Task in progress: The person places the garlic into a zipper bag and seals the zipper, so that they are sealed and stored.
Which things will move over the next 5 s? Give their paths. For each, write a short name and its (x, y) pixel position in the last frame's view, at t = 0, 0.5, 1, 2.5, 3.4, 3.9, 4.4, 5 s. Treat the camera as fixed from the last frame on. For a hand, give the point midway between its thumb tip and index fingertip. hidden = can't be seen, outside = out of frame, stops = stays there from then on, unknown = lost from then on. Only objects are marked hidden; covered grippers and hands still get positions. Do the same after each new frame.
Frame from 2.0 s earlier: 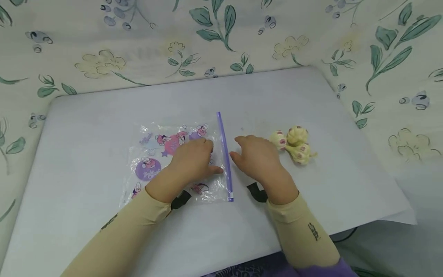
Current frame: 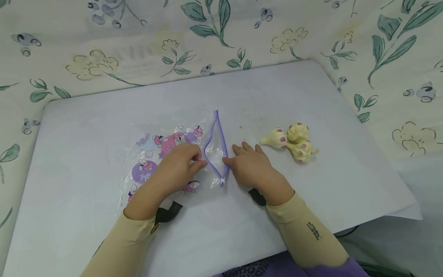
right hand: (216, 163) (217, 162) (279, 121) (293, 143) (291, 141) (289, 144) (288, 142) (294, 144)

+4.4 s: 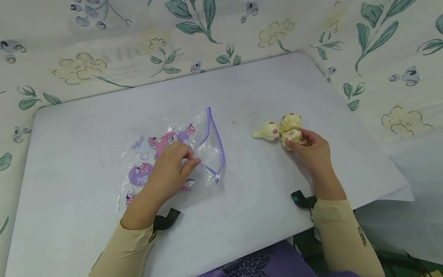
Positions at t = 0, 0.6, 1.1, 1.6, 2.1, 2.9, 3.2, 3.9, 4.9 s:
garlic bulb with purple spots: (292, 138) (295, 138) (287, 137) (268, 135) (255, 135) (231, 145) (226, 148) (217, 158) (209, 157)
right hand: (280, 135) (286, 136) (276, 135) (260, 134) (246, 136) (222, 144) (217, 146) (216, 153) (226, 141)

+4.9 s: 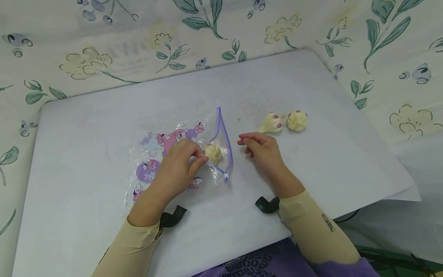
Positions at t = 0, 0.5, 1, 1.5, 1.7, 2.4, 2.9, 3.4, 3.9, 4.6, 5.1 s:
right hand: (231, 139) (242, 132) (263, 122) (303, 108) (309, 104) (296, 107) (290, 111) stops

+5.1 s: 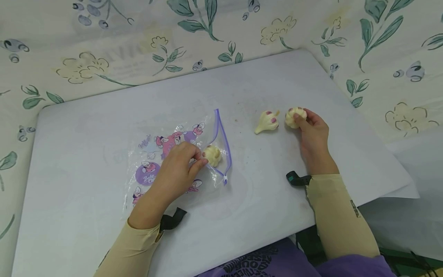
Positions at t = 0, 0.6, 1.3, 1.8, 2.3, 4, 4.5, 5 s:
garlic bulb with purple spots: (296, 118) (295, 117) (294, 116) (292, 116) (288, 114) (252, 125) (245, 130) (239, 134)
right hand: (285, 112) (284, 111) (284, 111) (281, 110) (277, 110) (244, 123) (236, 127) (230, 131)

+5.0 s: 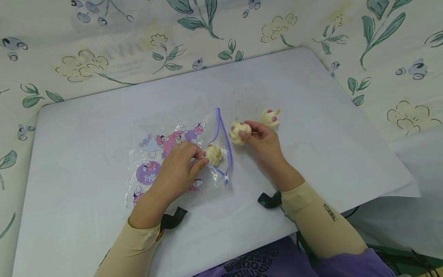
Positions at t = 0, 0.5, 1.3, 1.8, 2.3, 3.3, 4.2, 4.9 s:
garlic bulb with purple spots: (239, 132) (237, 134) (233, 137) (221, 138) (216, 138) (211, 137) stops
right hand: (231, 129) (229, 131) (227, 136) (219, 143) (216, 147) (240, 137) (298, 108) (295, 102)

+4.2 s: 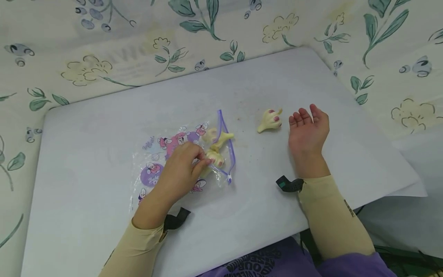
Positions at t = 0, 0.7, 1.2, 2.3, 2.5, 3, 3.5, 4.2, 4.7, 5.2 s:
garlic bulb with purple spots: (271, 119) (271, 119) (271, 119) (268, 119) (268, 119) (268, 119) (268, 119) (268, 119) (267, 120) (253, 128)
right hand: (300, 107) (298, 102) (279, 105) (262, 114) (262, 114) (262, 114) (261, 114) (262, 114) (260, 115) (246, 123)

